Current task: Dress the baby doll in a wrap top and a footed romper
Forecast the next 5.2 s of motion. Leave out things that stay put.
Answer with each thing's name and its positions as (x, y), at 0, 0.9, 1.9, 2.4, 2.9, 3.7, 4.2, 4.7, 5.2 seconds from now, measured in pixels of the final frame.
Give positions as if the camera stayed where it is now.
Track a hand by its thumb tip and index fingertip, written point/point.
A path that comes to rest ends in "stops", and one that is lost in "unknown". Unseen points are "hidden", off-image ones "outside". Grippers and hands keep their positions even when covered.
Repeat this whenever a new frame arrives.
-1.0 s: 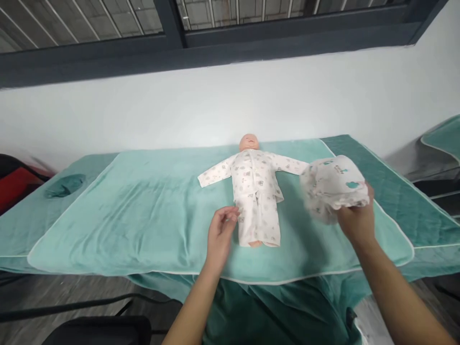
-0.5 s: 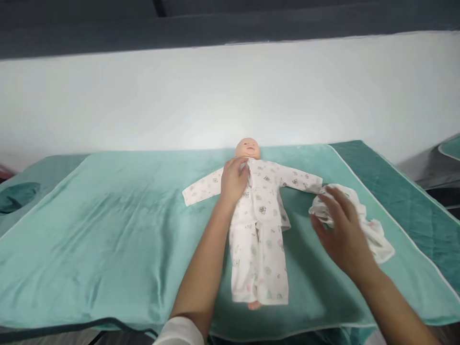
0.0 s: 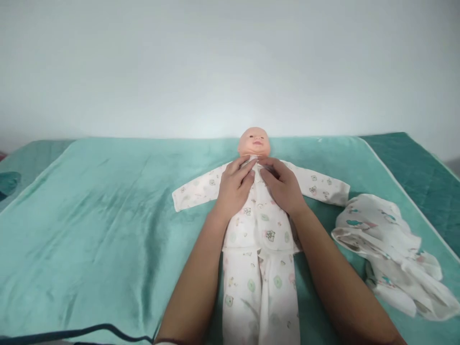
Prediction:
left hand: (251, 170)/(259, 159) (253, 169)/(260, 158) (257, 179)/(259, 176) (259, 183)/(261, 177) (258, 177)/(259, 176) (255, 174)/(256, 178) (262, 193)/(262, 193) (260, 212)/(260, 208) (260, 209)/(255, 210)
right hand: (262, 169)/(257, 162) (264, 169)/(259, 159) (270, 164)/(264, 177) (268, 167)/(262, 179) (266, 166)/(260, 178) (273, 163)/(267, 179) (271, 178)/(270, 194) (268, 202)/(265, 207) (262, 210)/(263, 208)

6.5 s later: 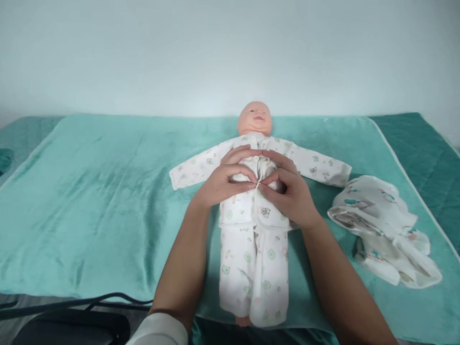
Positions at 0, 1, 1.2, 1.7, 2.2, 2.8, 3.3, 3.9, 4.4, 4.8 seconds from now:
baby doll: (254, 193) (254, 193) (254, 193) (254, 193) (254, 193) (254, 193) (254, 193) (266, 196) (267, 202) (260, 207)
white printed wrap top: (257, 182) (259, 183) (285, 177) (286, 169) (295, 192) (298, 181) (300, 163) (225, 190) (225, 195) (225, 191)
left hand: (257, 185)/(257, 187) (261, 187)/(249, 184) (230, 156)/(227, 164) (230, 155)/(225, 157) (224, 151)/(226, 142) (206, 150)/(211, 147) (208, 151)/(212, 151) (198, 158)/(202, 155) (212, 173)/(206, 152) (207, 173)/(201, 159)
right hand: (261, 186)/(264, 188) (265, 182)/(269, 186) (308, 163)/(304, 166) (287, 164)/(285, 157) (290, 158)/(283, 147) (304, 142)/(300, 136) (216, 157)/(214, 155) (226, 159)/(229, 150) (219, 167)/(221, 157) (244, 157)/(236, 151)

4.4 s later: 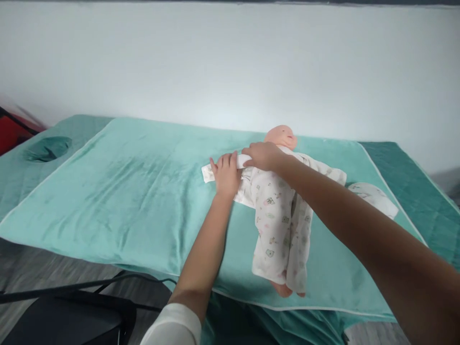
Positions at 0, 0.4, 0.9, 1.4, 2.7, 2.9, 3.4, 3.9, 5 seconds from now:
baby doll: (280, 193) (277, 193) (273, 189) (273, 189) (269, 189) (264, 187) (262, 191) (268, 191) (267, 177)
white printed wrap top: (244, 189) (243, 186) (311, 182) (315, 186) (319, 184) stops
white printed baby pants: (281, 228) (281, 228) (281, 228) (281, 228) (281, 228) (281, 228) (281, 228) (281, 228) (266, 203)
left hand: (237, 168)/(235, 152) (233, 168)/(229, 157) (241, 171)/(245, 157) (295, 162)/(296, 165) (301, 165)/(303, 163) (294, 160)/(297, 157) (294, 167)/(301, 162) (276, 164)/(276, 156) (246, 157)/(246, 152)
right hand: (246, 163)/(246, 157) (268, 154)/(261, 151) (308, 175)/(301, 159) (308, 170)/(308, 160) (320, 170)/(319, 163) (324, 170)/(325, 163) (331, 174)/(338, 164) (323, 173)/(321, 167) unknown

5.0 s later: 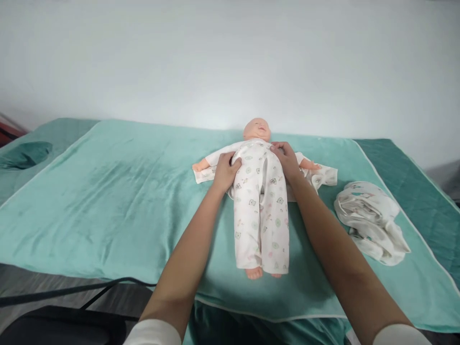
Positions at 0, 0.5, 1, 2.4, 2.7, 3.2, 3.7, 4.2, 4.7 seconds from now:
white printed baby pants: (261, 207) (263, 202) (271, 197) (280, 236) (286, 240) (289, 256) (266, 232) (266, 237) (277, 238)
left hand: (239, 159)/(238, 154) (240, 160)/(237, 158) (244, 168)/(236, 163) (236, 186)/(232, 190) (239, 187)/(235, 191) (233, 186)/(233, 182) (232, 178)/(237, 172) (238, 188)/(238, 191) (251, 203)/(241, 192)

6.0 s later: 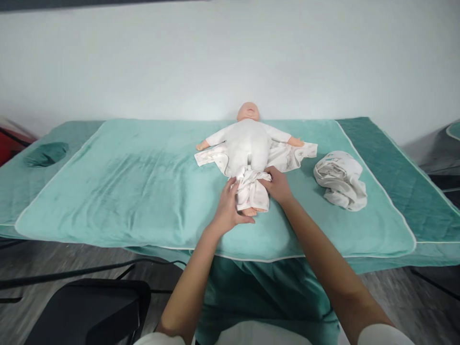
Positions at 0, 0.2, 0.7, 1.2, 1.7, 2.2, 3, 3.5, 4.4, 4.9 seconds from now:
baby doll: (248, 149) (248, 149) (248, 149) (248, 149) (248, 149) (248, 149) (248, 149) (248, 149) (244, 147) (199, 144)
white printed baby pants: (252, 190) (253, 189) (253, 193) (259, 226) (253, 205) (255, 167) (232, 199) (214, 196) (227, 201) (227, 201)
left hand: (256, 223)/(240, 181) (256, 215)/(240, 180) (255, 211)/(241, 184) (240, 235)/(248, 213) (206, 177)/(208, 165) (209, 144)/(219, 153) (229, 176)/(215, 144) (202, 174)/(191, 170) (243, 145)/(245, 146) (190, 141)/(195, 143)
right hand: (259, 178)/(263, 176) (259, 181)/(264, 179) (260, 216)/(265, 200) (275, 232)/(275, 224) (278, 178)/(290, 173) unknown

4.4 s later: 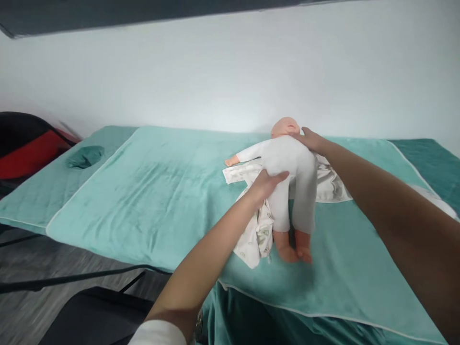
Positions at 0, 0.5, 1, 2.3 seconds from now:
baby doll: (289, 171) (241, 165) (200, 159) (243, 178)
white printed wrap top: (326, 182) (326, 182) (326, 182) (363, 231)
white printed baby pants: (257, 233) (257, 233) (257, 233) (335, 225)
left hand: (291, 170)/(288, 169) (232, 163)/(234, 164) (192, 160)/(196, 165) (349, 210)/(352, 194)
right hand: (288, 134)/(302, 129) (250, 124)/(269, 113) (209, 132)/(217, 121) (409, 261)/(375, 223)

